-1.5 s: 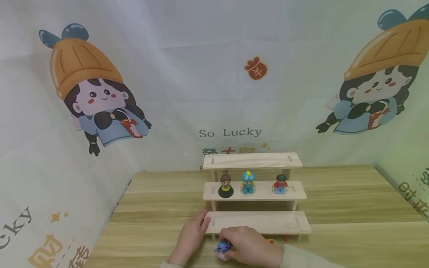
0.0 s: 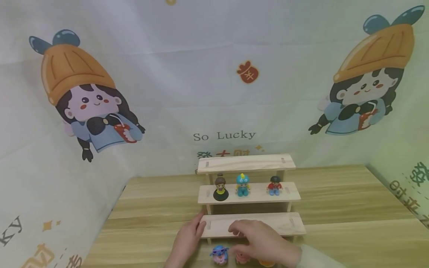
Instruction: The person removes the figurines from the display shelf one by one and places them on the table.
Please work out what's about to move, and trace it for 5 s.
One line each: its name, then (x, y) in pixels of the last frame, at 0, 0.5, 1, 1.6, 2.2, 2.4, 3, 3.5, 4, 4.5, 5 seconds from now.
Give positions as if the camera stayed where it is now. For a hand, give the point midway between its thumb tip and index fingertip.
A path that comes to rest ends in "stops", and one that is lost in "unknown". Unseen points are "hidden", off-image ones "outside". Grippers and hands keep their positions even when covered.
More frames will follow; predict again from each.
black-haired figurine in red jacket: (274, 185) (274, 185) (274, 185) (274, 185) (274, 185) (274, 185) (274, 185) (274, 186) (276, 188) (281, 197) (286, 212)
right hand: (224, 233) (240, 223) (256, 215) (272, 199) (273, 183) (270, 182) (266, 179) (267, 179) (268, 182) (272, 192) (276, 206)

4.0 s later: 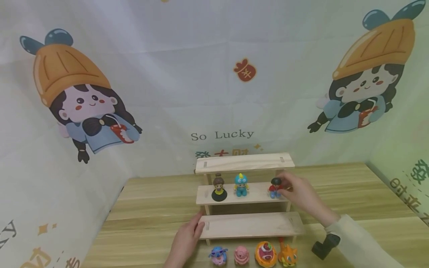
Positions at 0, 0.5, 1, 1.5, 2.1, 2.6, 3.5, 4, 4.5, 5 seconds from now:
black-haired figurine in red jacket: (276, 188) (281, 197) (286, 213) (291, 236) (290, 267) outside stops
right hand: (267, 182) (271, 191) (275, 206) (279, 228) (276, 258) (270, 264) (270, 265) unknown

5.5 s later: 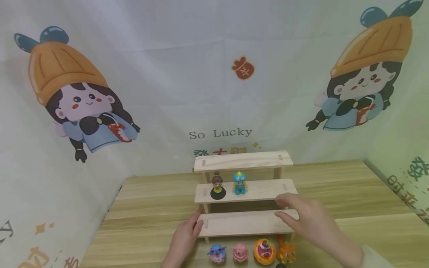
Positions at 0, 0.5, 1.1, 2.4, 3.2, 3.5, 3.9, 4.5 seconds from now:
teal figurine with yellow horn: (239, 183) (239, 183) (239, 183) (241, 183) (250, 188) (254, 197) (258, 212) (261, 238)
right hand: (266, 203) (256, 185) (241, 176) (233, 176) (241, 181) (245, 190) (248, 204) (251, 228)

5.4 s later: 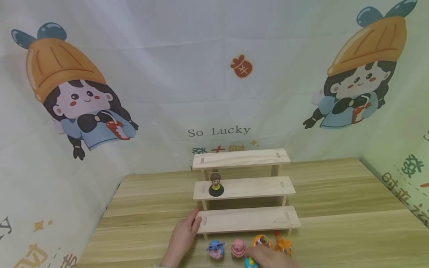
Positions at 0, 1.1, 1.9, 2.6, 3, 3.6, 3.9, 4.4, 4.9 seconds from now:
right hand: (237, 256) (235, 258) (235, 256) (236, 256) (239, 254) (245, 231) (243, 215) (236, 197) (226, 180)

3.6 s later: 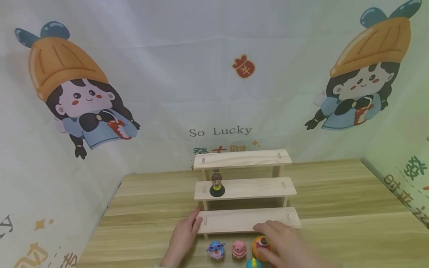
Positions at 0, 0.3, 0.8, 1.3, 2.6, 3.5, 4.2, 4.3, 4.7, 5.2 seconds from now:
yellow-dress girl figurine on black base: (217, 184) (217, 184) (217, 184) (217, 184) (217, 184) (218, 185) (217, 199) (216, 203) (216, 220) (223, 246)
right hand: (246, 232) (244, 216) (237, 198) (227, 180) (208, 175) (209, 175) (207, 187) (207, 190) (207, 207) (210, 231)

